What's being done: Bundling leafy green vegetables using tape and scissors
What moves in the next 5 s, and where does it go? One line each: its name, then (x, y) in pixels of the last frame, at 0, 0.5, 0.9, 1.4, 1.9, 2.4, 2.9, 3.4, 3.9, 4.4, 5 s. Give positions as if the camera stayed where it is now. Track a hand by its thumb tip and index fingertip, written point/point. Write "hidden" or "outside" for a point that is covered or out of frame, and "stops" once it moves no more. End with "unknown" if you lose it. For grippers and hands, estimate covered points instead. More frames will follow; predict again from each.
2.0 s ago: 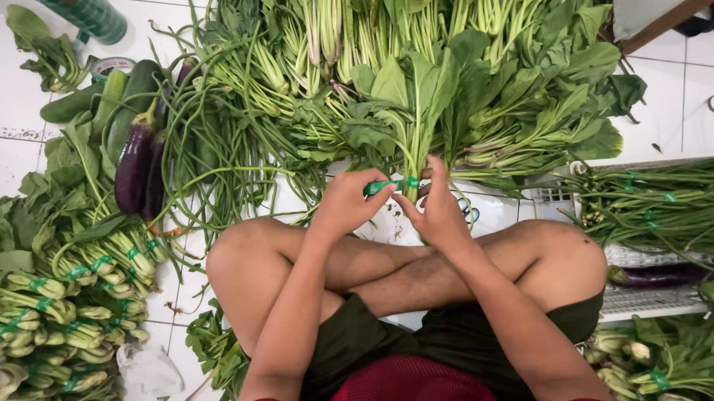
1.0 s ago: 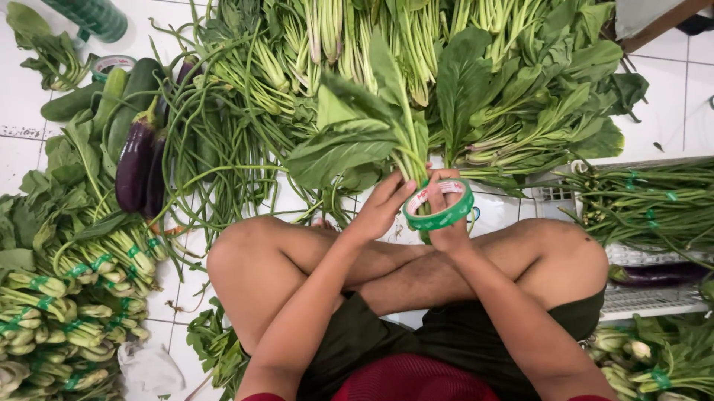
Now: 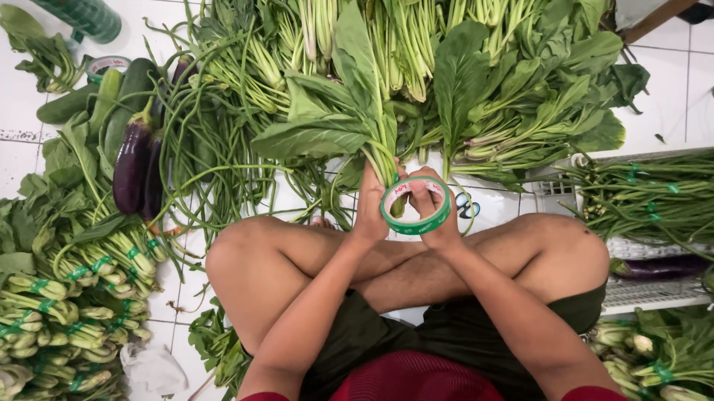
bunch of broad leafy greens: (351, 117) (353, 117) (348, 123) (372, 137) (366, 126) (363, 124) (362, 131) (374, 133) (375, 133) (373, 131) (356, 123)
roll of green tape: (415, 206) (426, 186) (422, 173) (443, 181) (441, 168) (439, 168) (437, 167) (447, 177) (448, 182) (447, 175) (419, 152)
scissors with blue-black handles: (464, 205) (464, 205) (464, 205) (464, 205) (464, 205) (464, 205) (470, 210) (473, 212) (475, 218) (460, 217) (433, 215)
left hand: (379, 186)/(391, 160) (385, 189)/(392, 159) (382, 183)/(379, 152) (404, 190)/(406, 169) (388, 189)/(394, 160) (403, 187)/(397, 159) (401, 185)/(394, 165) (409, 190)/(402, 170) (409, 191)/(402, 173) (406, 184)/(402, 167) (371, 165)/(378, 144)
right hand: (415, 178)/(404, 186) (423, 161)/(412, 172) (417, 151)/(412, 176) (446, 176)/(450, 152) (453, 166)/(442, 159) (448, 156)/(436, 157) (455, 195)/(452, 178) (447, 204)/(446, 199) (472, 220)/(463, 201) (434, 206)/(437, 202) (443, 238)/(443, 213)

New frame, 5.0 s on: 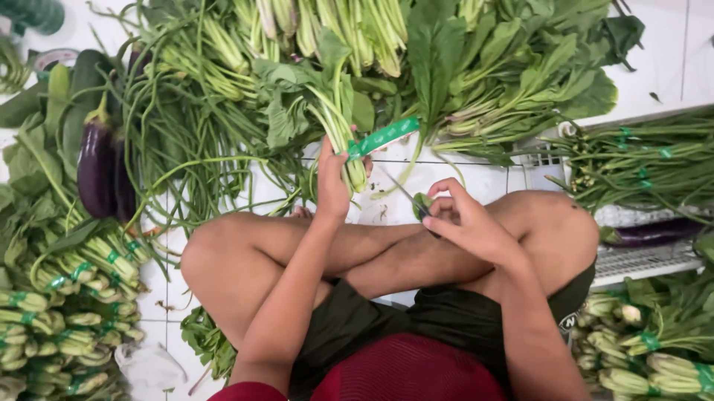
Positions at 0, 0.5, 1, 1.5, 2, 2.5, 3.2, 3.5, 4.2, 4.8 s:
bunch of broad leafy greens: (326, 106) (324, 104) (324, 103) (329, 104) (332, 103) (332, 104) (328, 89) (361, 93) (478, 124) (638, 267)
roll of green tape: (392, 135) (398, 130) (402, 131) (408, 135) (413, 139) (396, 160) stops
scissors with blue-black handles: (413, 200) (390, 213) (391, 210) (389, 204) (389, 200) (387, 204) (397, 192) (403, 193) stops
left hand: (346, 150)/(353, 126) (344, 155)/(349, 124) (348, 156)/(352, 124) (356, 160)/(359, 128) (363, 159)/(365, 130) (361, 157)/(364, 130) (372, 166)/(373, 138) (391, 180)/(392, 163) (428, 217)/(430, 169) (552, 329)/(559, 310)
right hand: (427, 222)/(426, 196) (392, 236)/(385, 212) (390, 229)/(383, 212) (384, 221)/(381, 205) (382, 211)/(381, 194) (377, 213)/(381, 197) (397, 197)/(397, 194) (395, 192)/(398, 190) (445, 176)/(463, 152) (595, 280)/(654, 258)

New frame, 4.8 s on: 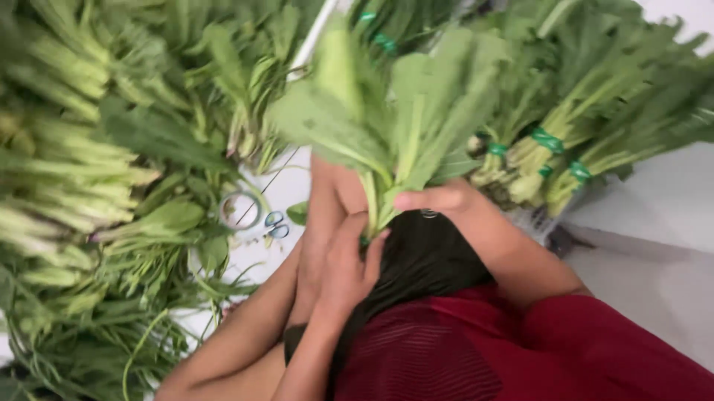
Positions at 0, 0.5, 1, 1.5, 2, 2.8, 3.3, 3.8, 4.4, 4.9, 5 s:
bunch of broad leafy greens: (390, 134) (672, 59) (654, 79) (657, 73) (687, 64) hidden hidden hidden hidden hidden hidden
bunch of pale-stemmed leafy greens: hidden hidden hidden hidden hidden hidden (34, 174) (34, 174) (14, 156) (27, 154) (28, 154)
left hand: (389, 235)/(378, 219) (574, 172)/(568, 142) (578, 159)/(618, 126) (598, 147)/(627, 128) (619, 164)/(629, 137) (306, 222)/(274, 205) (178, 245)/(164, 250) (156, 226)/(159, 229) (27, 217)/(1, 231) (25, 217)/(6, 228) (20, 216)/(10, 231)
right hand: (381, 171)/(399, 113) (666, 75)/outside (689, 38)/outside outside (700, 59)/outside (303, 222)/(285, 193) (214, 224)/(203, 209) (169, 221)/(153, 213) (50, 220)/(34, 198) (46, 217)/(21, 194) (45, 219)/(27, 202)

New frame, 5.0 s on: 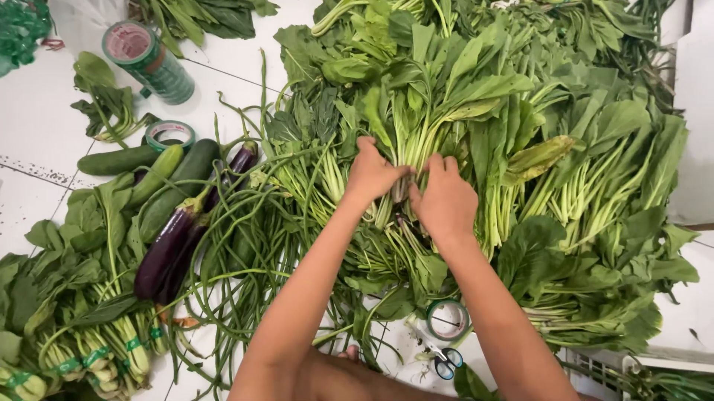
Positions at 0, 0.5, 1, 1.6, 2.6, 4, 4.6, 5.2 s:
bunch of pale-stemmed leafy greens: (430, 123) (431, 114) (433, 123) (467, 151) (509, 285) (511, 334) (562, 283) (479, 254)
small handful of leafy greens: (396, 128) (400, 119) (398, 127) (421, 167) (483, 318) (453, 367) (409, 309) (385, 291)
left hand: (416, 172)/(376, 146) (420, 172)/(396, 173) (409, 180)/(386, 181) (446, 268)/(426, 226) (469, 377)/(479, 347) outside/(444, 372) (421, 369)/(398, 327) (404, 329)/(358, 300)
right hand: (414, 187)/(428, 172) (404, 195)/(427, 181) (429, 162)/(423, 171) (450, 233)/(460, 201) (488, 350)/(521, 312) outside outside/(549, 386) (480, 347)/(483, 338)

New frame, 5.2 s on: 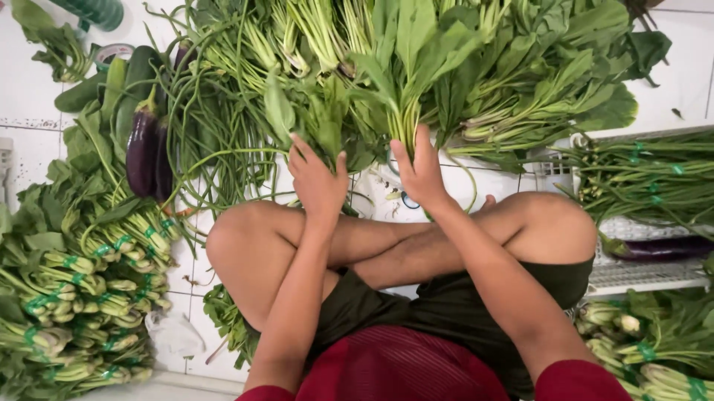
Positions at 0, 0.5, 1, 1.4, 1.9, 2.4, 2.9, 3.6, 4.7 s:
roll of green tape: (396, 160) (396, 160) (396, 160) (405, 156) (391, 151) (387, 155) (399, 171) (397, 146) (400, 177)
bunch of pale-stemmed leafy greens: (411, 78) (381, 90) (356, 100) (311, 86) (312, 85) (328, 91) (369, 108) (356, 102) (362, 106)
small handful of leafy greens: (316, 125) (295, 143) stops
left hand: (343, 156)/(292, 136) (394, 161)/(391, 144) (373, 149)/(365, 132) (341, 133)/(332, 129) (348, 135)/(343, 131) (371, 151)/(352, 137) (388, 178)/(373, 158) (393, 168)/(369, 152) (396, 163)/(381, 154)
right hand: (398, 140)/(406, 137) (390, 160)/(398, 118) (414, 151)/(400, 140) (403, 184)/(401, 167) (409, 153)/(402, 150) (418, 144)/(406, 143) (421, 144)/(408, 150) (404, 156)/(409, 128) (390, 177)/(402, 174)

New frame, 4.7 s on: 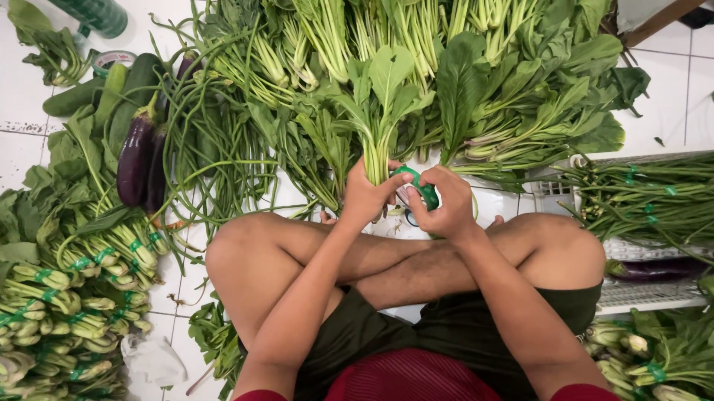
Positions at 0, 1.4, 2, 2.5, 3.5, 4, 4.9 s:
roll of green tape: (415, 188) (413, 186) (412, 187) (399, 189) (398, 192) (400, 193) (408, 193)
left hand: (412, 174)/(395, 166) (410, 173)/(391, 166) (410, 172)/(390, 165) (396, 166)/(375, 162) (399, 171)/(376, 164) (400, 169)/(380, 166) (407, 169)/(388, 167)
right hand: (406, 187)/(418, 185) (416, 183)/(425, 183) (413, 181)/(429, 199) (420, 181)/(408, 175) (418, 182)/(415, 177) (420, 178)/(416, 175) (425, 177)/(422, 175)

